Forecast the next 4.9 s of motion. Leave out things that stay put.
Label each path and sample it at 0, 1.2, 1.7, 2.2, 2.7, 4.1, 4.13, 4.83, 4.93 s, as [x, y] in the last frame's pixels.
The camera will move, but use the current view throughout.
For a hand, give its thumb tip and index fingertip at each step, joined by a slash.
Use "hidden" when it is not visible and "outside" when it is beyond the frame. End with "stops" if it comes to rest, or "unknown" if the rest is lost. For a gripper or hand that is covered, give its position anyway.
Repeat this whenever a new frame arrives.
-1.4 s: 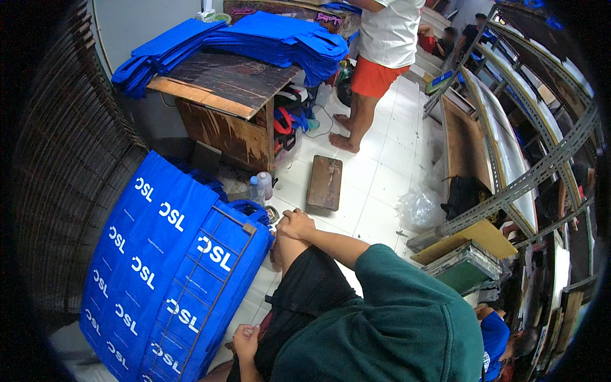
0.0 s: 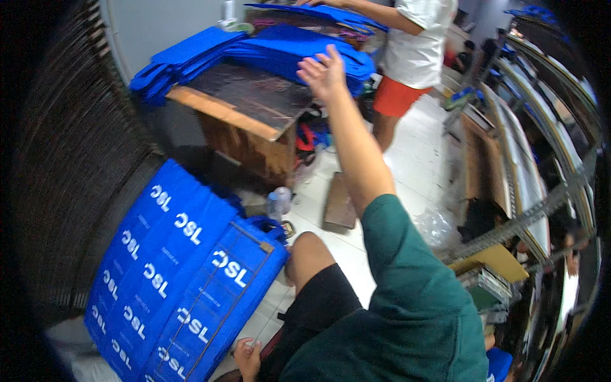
blue DSL tote bag: hidden [243, 70] [196, 308] [117, 365] outside stops
left hand: [259, 344]/[253, 341] [252, 283]/[264, 262] [159, 365]/[161, 351] unknown
right hand: [331, 46]/[317, 56] [284, 51]/[278, 37] [201, 339]/[172, 286] [144, 355]/[134, 333] [178, 361]/[174, 358] [197, 353]/[185, 339] [201, 347]/[189, 334] [302, 249]/[302, 238] [301, 236]/[299, 227]

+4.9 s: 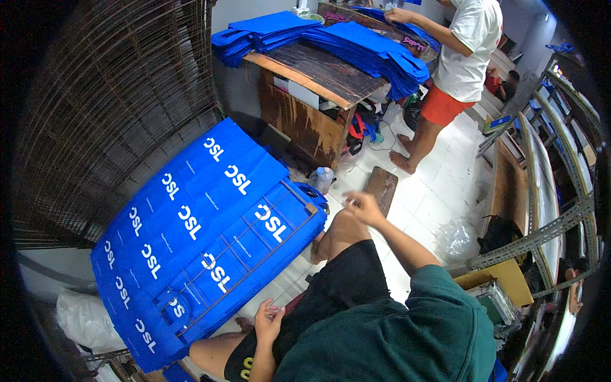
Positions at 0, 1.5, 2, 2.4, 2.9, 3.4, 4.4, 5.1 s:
blue DSL tote bag: hidden [379, 43] [242, 263] [114, 293] [178, 313] [175, 310] stops
left hand: [283, 309]/[272, 299] [288, 208]/[302, 204] [192, 314]/[217, 266] [105, 361]/[98, 332] [170, 340]/[165, 343] [168, 341]/[164, 340] [207, 332]/[191, 324] [269, 312]/[261, 304]
right hand: [346, 202]/[346, 195] [429, 47]/[424, 38] [308, 154]/[301, 132] [177, 241]/[170, 205] [229, 298]/[219, 280] [224, 305]/[219, 283] [245, 283]/[238, 268] [390, 46]/[389, 51]

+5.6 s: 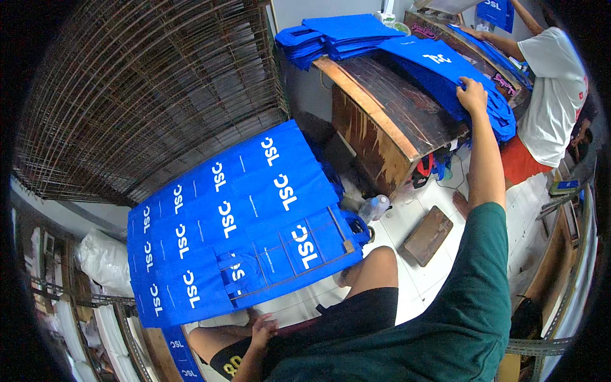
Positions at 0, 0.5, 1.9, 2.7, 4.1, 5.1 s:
blue DSL tote bag: [432, 58] [382, 106] [236, 275] stops
left hand: [272, 324]/[270, 315] [270, 265]/[318, 259] [220, 300]/[214, 293] [218, 302]/[213, 294] [227, 319]/[226, 299] outside/[234, 381]
right hand: [458, 87]/[461, 78] [499, 100]/[489, 80] [303, 283]/[292, 275] [300, 286]/[290, 276] [401, 297]/[404, 275] [499, 99]/[480, 116]

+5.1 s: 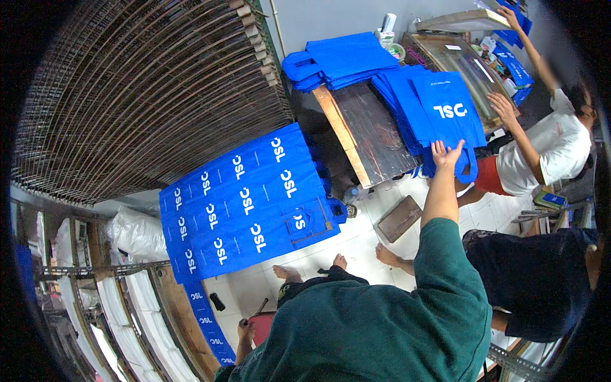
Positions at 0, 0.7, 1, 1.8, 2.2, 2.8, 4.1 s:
blue DSL tote bag: [447, 108] [431, 114] [366, 165] [303, 221] [306, 226] [303, 226] [274, 225]
left hand: [253, 322]/[246, 317] [273, 279]/[266, 274] [271, 216]/[314, 213] [282, 249]/[277, 241] [279, 250]/[273, 240] [274, 248]/[269, 239] [182, 141]/[189, 134]
right hand: [463, 140]/[447, 145] [452, 140]/[458, 144] [423, 186]/[427, 178] [345, 227]/[347, 221] [353, 233]/[356, 229] [352, 233]/[353, 229] [391, 304]/[398, 298]

